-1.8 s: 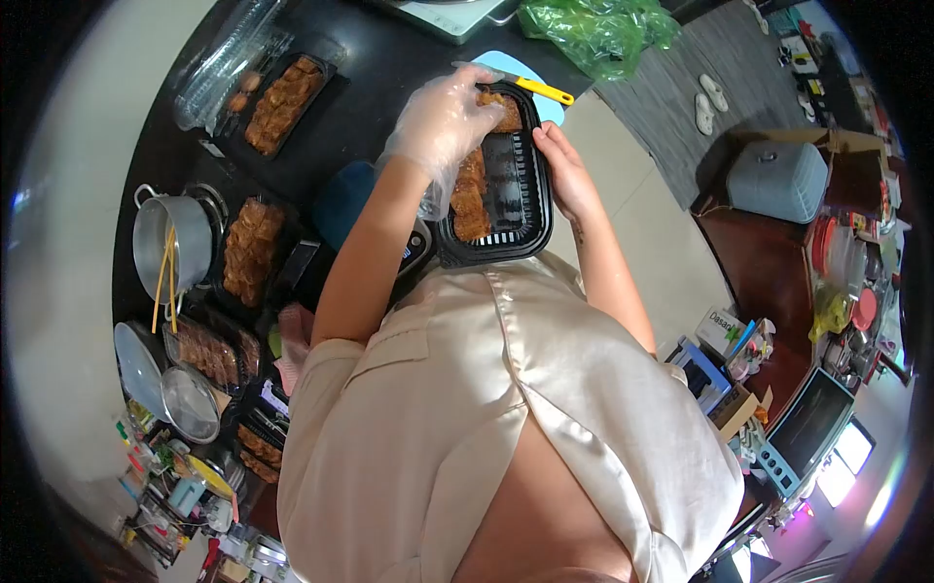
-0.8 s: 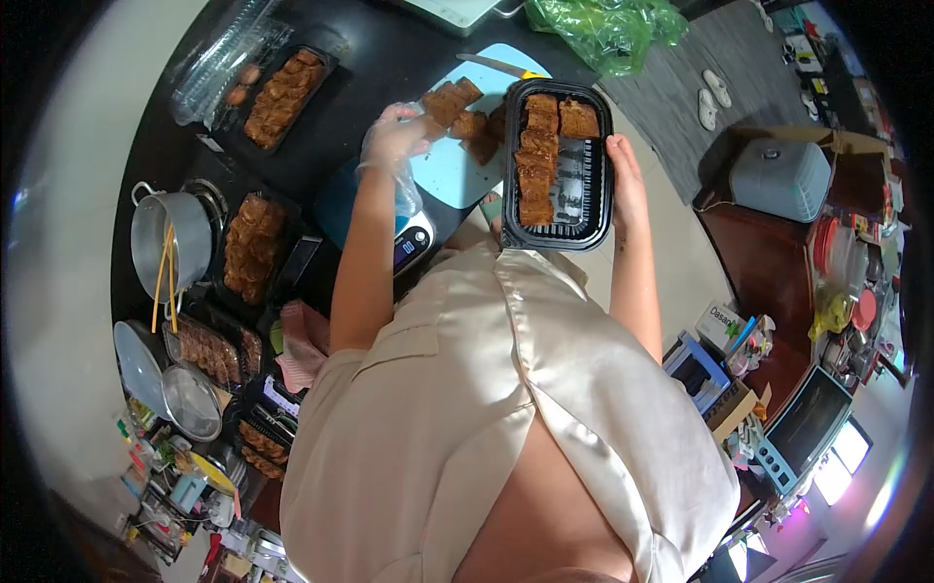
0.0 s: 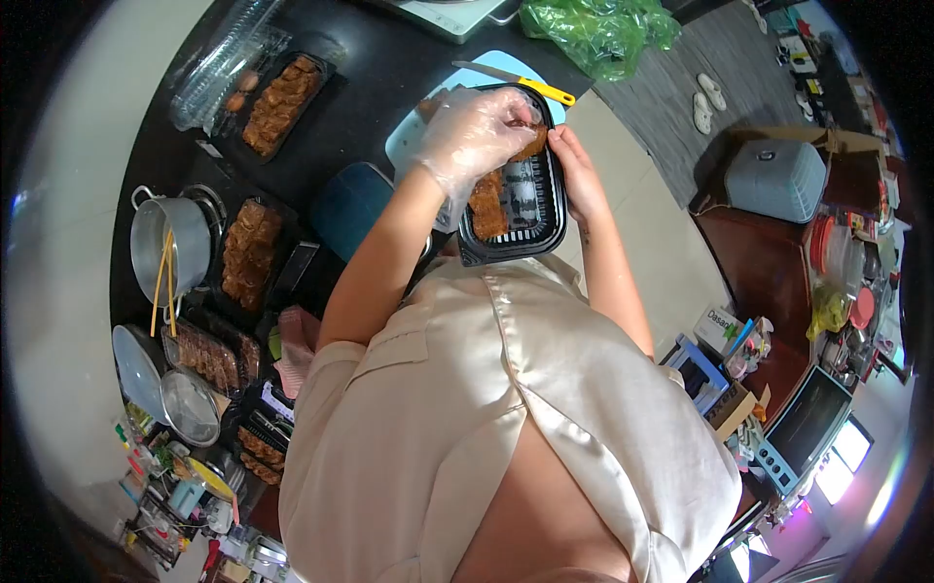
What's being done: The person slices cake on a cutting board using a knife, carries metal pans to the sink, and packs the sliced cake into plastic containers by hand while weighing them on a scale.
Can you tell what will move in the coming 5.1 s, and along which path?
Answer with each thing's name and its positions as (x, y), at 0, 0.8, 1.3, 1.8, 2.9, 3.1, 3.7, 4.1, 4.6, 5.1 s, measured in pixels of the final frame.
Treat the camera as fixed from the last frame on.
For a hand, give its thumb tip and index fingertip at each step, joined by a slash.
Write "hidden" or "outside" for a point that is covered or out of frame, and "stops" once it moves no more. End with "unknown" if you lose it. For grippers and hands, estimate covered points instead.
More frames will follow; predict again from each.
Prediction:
black plastic cake container: (514, 182) (547, 162) (528, 159) (515, 154) (554, 158) (540, 155) (595, 157) (606, 165) (614, 173) (604, 164)
brown cake slice: (557, 118) (566, 110) (542, 107) (530, 101) (578, 112) (562, 105) (623, 116) (637, 125) (647, 138) (635, 126)
brown cake slice: (531, 141) (568, 135) (546, 130) hidden (577, 131) (563, 125) (621, 134) (633, 144) (642, 155) (631, 144)
brown cake slice: hidden (438, 114) (466, 113) hidden (573, 152) (560, 146) (615, 155) (625, 163) (634, 175) (625, 165)
brown cake slice: hidden hidden hidden hidden (461, 130) (474, 122) (445, 146) stops
brown cake slice: hidden hidden hidden hidden hidden hidden (477, 151) (477, 151) (494, 139) (486, 133)
left hand: (532, 136)/(522, 123) (434, 107)/(418, 113) (464, 122)/(470, 93) (535, 150)/(537, 127) (463, 138)/(448, 141) (467, 131)/(451, 133) (442, 148)/(433, 142) (460, 109)/(455, 98) (508, 146)/(490, 125) (489, 139)/(483, 129)
right hand: (552, 133)/(544, 142) (598, 134)/(590, 142) (577, 129)/(568, 135) (561, 125)/(552, 132) (608, 138)/(597, 142) (595, 130)/(586, 135) (650, 145)/(639, 147) (659, 158)/(649, 160) (665, 172)/(657, 170) (656, 158)/(646, 156)

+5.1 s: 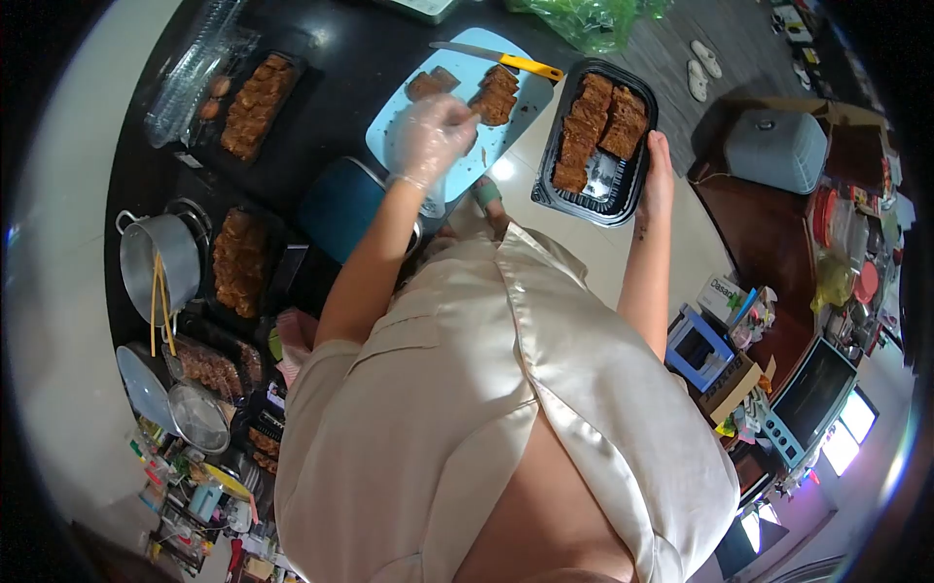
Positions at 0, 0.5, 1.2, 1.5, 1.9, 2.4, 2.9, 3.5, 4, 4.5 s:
black plastic cake container: (598, 141) (540, 135) (534, 135) (534, 136) (582, 143) (573, 142) (540, 129) (507, 121) (514, 116) (584, 134)
brown cake slice: (629, 101) (557, 81) (552, 78) (552, 78) (611, 99) (607, 98) (570, 77) (531, 68) (542, 64) (617, 92)
brown cake slice: (470, 117) (560, 132) (553, 148) (550, 141) (598, 160) (596, 157) (564, 141) hidden hidden hidden
brown cake slice: (492, 109) (492, 109) (492, 109) (492, 109) (492, 109) (491, 113) (493, 117) (538, 164) (530, 150) (598, 166)
left hand: (473, 123)/(466, 113) (551, 145)/(558, 124) (547, 167)/(540, 126) (541, 148)/(523, 115) (488, 124)/(478, 98) (489, 135)/(488, 116) (497, 119)/(489, 102) (536, 183)/(541, 150) (532, 163)/(530, 132) (458, 138)/(447, 122)
right hand: (654, 134)/(642, 131) (592, 108)/(580, 113) (586, 107)/(576, 114) (588, 108)/(578, 113) (636, 131)/(626, 135) (633, 131)/(623, 131) (602, 104)/(589, 107) (566, 93)/(556, 98) (576, 92)/(565, 97) (642, 123)/(631, 125)

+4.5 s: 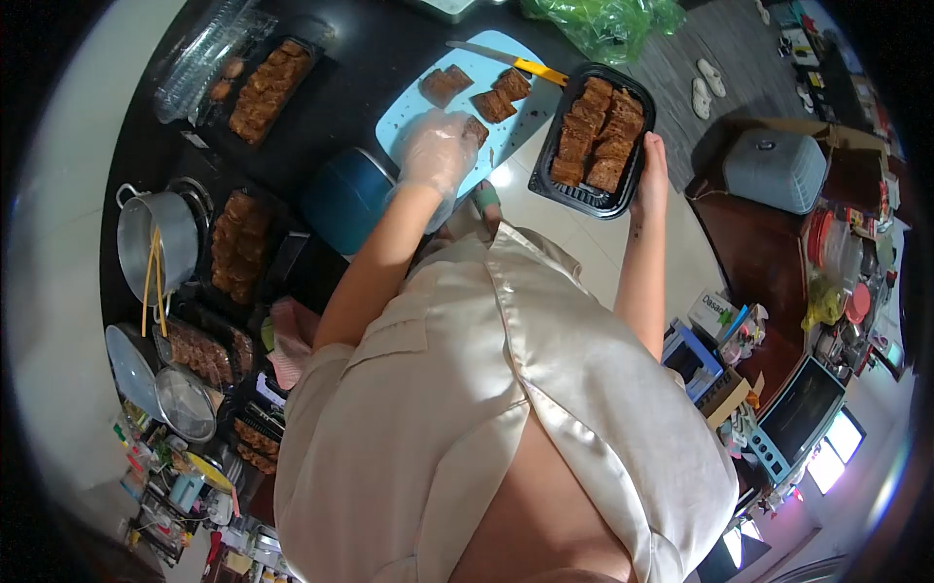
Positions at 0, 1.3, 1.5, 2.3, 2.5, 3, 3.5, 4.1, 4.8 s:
black plastic cake container: (595, 140) (519, 117) (502, 117) (335, 204) (334, 210) (334, 210) (337, 201) (336, 199) (351, 88)
brown cake slice: (628, 103) (537, 68) (519, 65) hidden hidden hidden hidden hidden hidden
brown cake slice: (474, 133) (530, 165) (518, 167) hidden hidden hidden hidden hidden hidden
left hand: (470, 136)/(460, 120) (535, 175)/(535, 147) (522, 178)/(519, 146) (239, 297)/(236, 294) (241, 297)/(240, 290) (241, 248)/(235, 242) (317, 253)/(312, 240) (332, 246)/(321, 226) (297, 231)/(289, 216)
right hand: (650, 135)/(639, 136) (569, 91)/(558, 98) (555, 88)/(544, 94) (364, 147)/(386, 152) (383, 137)/(403, 145) (435, 139)/(443, 154) (387, 179)/(401, 187) (380, 189)/(396, 188) (377, 94)/(387, 101)

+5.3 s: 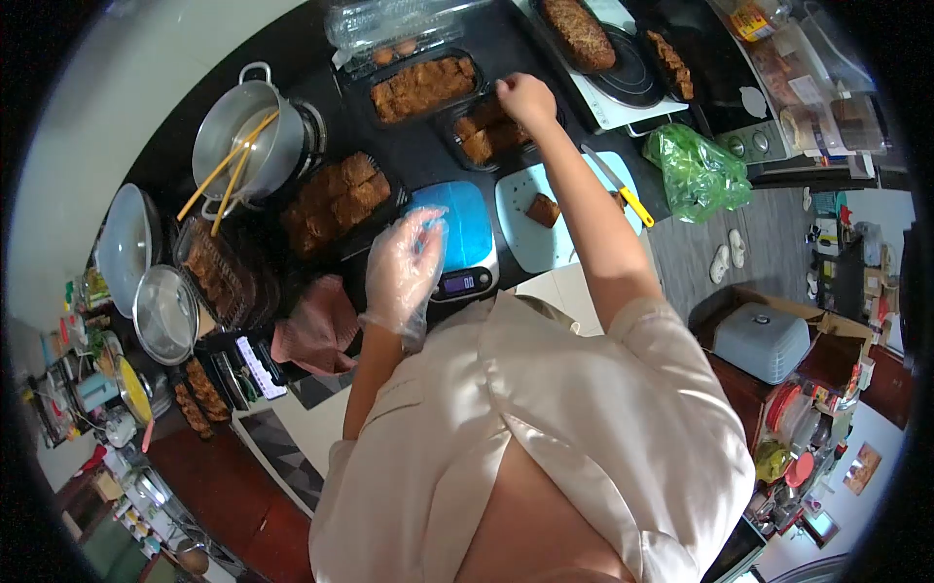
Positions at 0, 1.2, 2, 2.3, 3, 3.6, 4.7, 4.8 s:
black plastic cake container: (490, 130) hidden (511, 127) stops
black plastic cake container: (423, 87) (529, 162) (568, 225) (568, 226) (562, 233) (597, 250) (612, 239) (612, 240)
bunch of brown cake slices: hidden (591, 165) (604, 232) (611, 233) (632, 246) (615, 218) stops
small brown cake slice: hidden hidden hidden hidden hidden (587, 248) (605, 233) (606, 234)
left hand: (436, 230)/(437, 214) (507, 185)/(503, 197) (573, 215)/(574, 178) (584, 232)/(580, 180) (565, 249)/(571, 209) (558, 200)/(533, 162) (548, 179)/(510, 183) (547, 188)/(518, 189)
right hand: (497, 83)/(506, 88) (573, 230)/(574, 214) (625, 241)/(607, 229) (624, 240)/(608, 226) (615, 248)/(600, 237) (641, 270)/(627, 259) (653, 264)/(642, 253) (655, 265)/(644, 254)

